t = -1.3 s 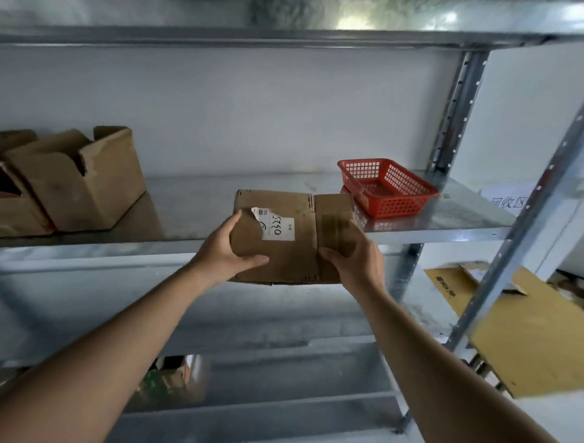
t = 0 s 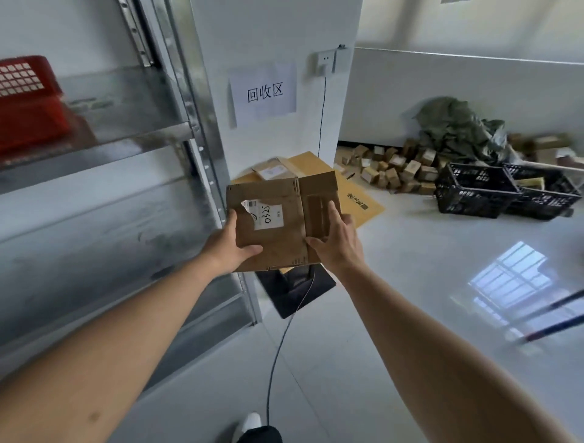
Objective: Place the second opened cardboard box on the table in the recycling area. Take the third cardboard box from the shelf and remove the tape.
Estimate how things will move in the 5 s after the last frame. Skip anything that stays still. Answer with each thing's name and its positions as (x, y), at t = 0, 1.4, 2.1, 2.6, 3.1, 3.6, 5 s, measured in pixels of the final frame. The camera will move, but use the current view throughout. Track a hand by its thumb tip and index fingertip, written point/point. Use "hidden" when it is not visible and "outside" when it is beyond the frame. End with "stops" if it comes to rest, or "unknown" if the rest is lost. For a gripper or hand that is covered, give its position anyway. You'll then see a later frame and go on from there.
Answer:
flattened cardboard box with white label: (284, 224) (284, 174) (280, 180) (281, 167) (273, 174) stops
left hand: (263, 246)/(231, 208) (282, 179)/(260, 171) (278, 182)/(274, 174) (282, 170)/(275, 161) (285, 147)/(275, 139) (298, 116)/(281, 101) outside
right hand: (308, 237)/(335, 198) (301, 171)/(301, 157) (295, 178)/(285, 170) (293, 164)/(285, 160) (293, 139)/(287, 134) (307, 104)/(297, 97) outside

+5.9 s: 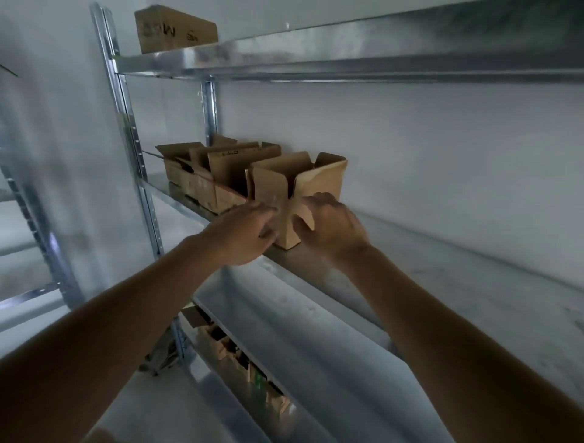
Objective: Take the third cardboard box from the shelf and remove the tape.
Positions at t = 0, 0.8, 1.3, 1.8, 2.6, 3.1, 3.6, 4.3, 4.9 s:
narrow brown cardboard box with open flaps: (297, 194) (322, 212) (373, 232) (409, 241) (453, 272) (460, 300) (453, 305) (455, 307) (467, 303)
strip of clear tape: hidden hidden hidden hidden hidden (468, 314) (468, 314) (468, 314) (493, 310)
left hand: (277, 232)/(279, 214) (276, 228)/(279, 216) (330, 248)/(338, 230) (366, 239)/(373, 225) (452, 258)/(461, 220) (472, 306)/(512, 277) (460, 310)/(502, 282) (454, 309)/(496, 278) (492, 310)/(520, 276)
right hand: (293, 219)/(302, 203) (320, 200)/(322, 175) (340, 220)/(353, 202) (386, 242)/(379, 190) (479, 304)/(516, 315) (504, 323)/(546, 299) (516, 334)/(526, 318) (561, 339)/(540, 322) (560, 309)/(542, 288)

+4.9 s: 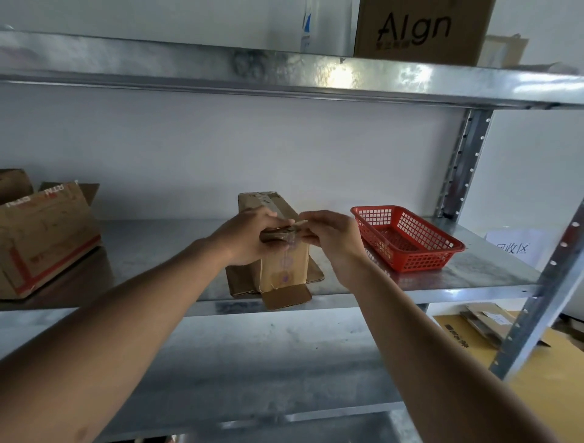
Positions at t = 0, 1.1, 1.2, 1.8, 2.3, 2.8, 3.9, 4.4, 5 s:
narrow brown cardboard box with open flaps: (276, 251) (278, 241) (276, 243) (270, 238) stops
strip of clear tape: (288, 243) (306, 230) (305, 230) (303, 217) (299, 216) (301, 218) stops
left hand: (288, 245)/(293, 218) (302, 206)/(289, 204) (301, 206)/(288, 208) (296, 203)/(300, 209) (292, 207)/(299, 210) (297, 209)/(301, 205) (302, 200)/(303, 210) (300, 201)/(305, 202) (299, 202)/(305, 203)
right hand: (313, 227)/(303, 220) (317, 211)/(321, 202) (313, 209)/(312, 203) (323, 214)/(306, 210) (319, 215)/(307, 214) (317, 213)/(308, 214) (321, 210)/(315, 215) (317, 207)/(316, 212) (315, 207)/(313, 214)

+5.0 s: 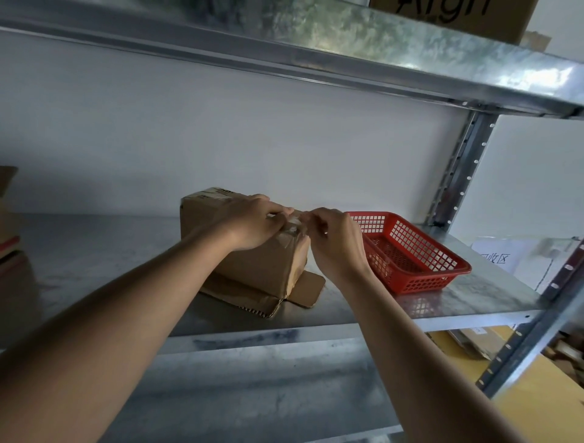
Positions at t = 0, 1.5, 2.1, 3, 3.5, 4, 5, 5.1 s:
narrow brown cardboard box with open flaps: (248, 254) (245, 247) (244, 247) (243, 247) (243, 246) (243, 245) (304, 243) (308, 243)
strip of clear tape: (294, 230) (284, 228) (282, 227) (278, 228) (277, 229) (286, 225) (396, 253) (392, 252)
left hand: (287, 208)/(292, 208) (279, 202)/(289, 203) (276, 202)/(289, 203) (276, 203)/(287, 204) (275, 204)/(285, 203) (275, 203)/(286, 203) (339, 201)/(335, 202) (342, 203)/(335, 203)
right hand: (307, 216)/(304, 225) (293, 225)/(288, 230) (283, 221)/(291, 223) (284, 228)/(278, 230) (280, 234)/(275, 236) (292, 222)/(290, 212) (389, 221)/(382, 220) (391, 225)/(385, 226)

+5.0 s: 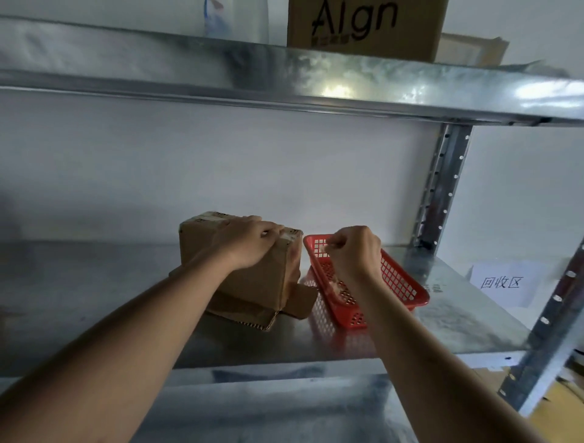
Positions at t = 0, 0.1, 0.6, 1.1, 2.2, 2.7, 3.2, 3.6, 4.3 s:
narrow brown cardboard box with open flaps: (245, 270) (249, 270) (255, 271) (225, 269) (220, 279) (225, 277) (225, 276) (222, 280) (206, 278)
left hand: (279, 226)/(282, 227) (282, 228)/(283, 227) (284, 229)/(285, 228) (238, 223)/(248, 226) (223, 227)/(234, 222) (232, 225)/(233, 220) (230, 225)/(232, 230) (240, 232)/(231, 241) (233, 237)/(242, 234)
right hand: (336, 246)/(328, 245) (342, 250)/(335, 251) (316, 245)/(311, 244) (264, 242)/(259, 232) (247, 246)/(251, 251) (255, 237)/(255, 230) (254, 242)/(254, 233) (231, 244)/(241, 243) (267, 245)/(260, 246)

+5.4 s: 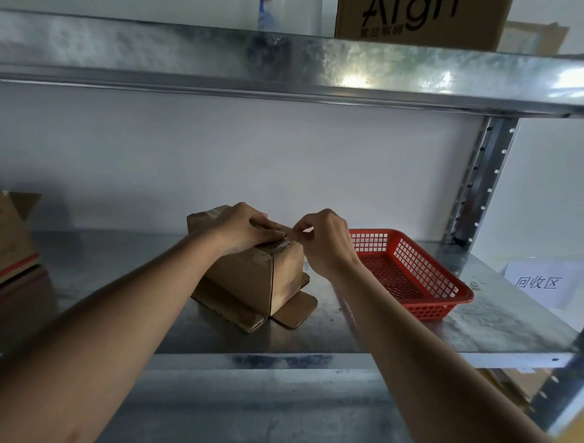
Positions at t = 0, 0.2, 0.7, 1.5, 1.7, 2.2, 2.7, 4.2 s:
left hand: (283, 233)/(281, 226) (284, 233)/(281, 226) (282, 234)/(280, 225) (285, 231)/(279, 224) (284, 231)/(279, 226) (282, 230)/(280, 223) (278, 232)/(281, 225) (270, 221)/(279, 220)
right hand: (299, 235)/(295, 234) (299, 234)/(292, 236) (295, 234)/(295, 214) (296, 235)/(290, 232) (291, 240)/(287, 236) (306, 237)/(291, 237) (304, 240)/(293, 244) (278, 236)/(280, 213)

